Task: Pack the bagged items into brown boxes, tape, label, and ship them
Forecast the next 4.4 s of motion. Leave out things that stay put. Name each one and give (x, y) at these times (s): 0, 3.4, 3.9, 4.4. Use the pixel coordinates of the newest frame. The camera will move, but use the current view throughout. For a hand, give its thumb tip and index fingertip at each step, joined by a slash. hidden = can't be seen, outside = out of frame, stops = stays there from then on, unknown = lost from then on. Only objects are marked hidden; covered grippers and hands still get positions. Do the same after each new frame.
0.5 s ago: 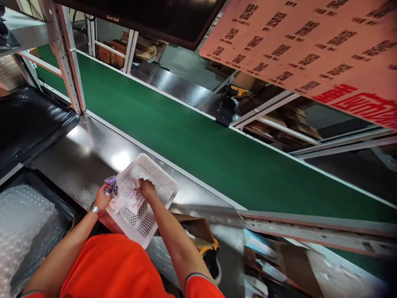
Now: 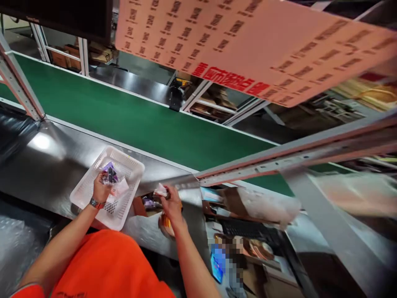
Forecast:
clear bagged item with white label: (161, 190) hidden hidden (171, 233)

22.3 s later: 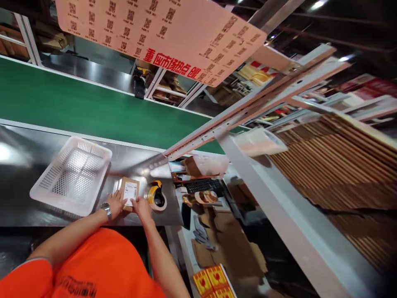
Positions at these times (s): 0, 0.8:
left hand: (122, 210)/(128, 199) (114, 203)/(116, 201)
right hand: (133, 199)/(135, 203) (123, 193)/(127, 181)

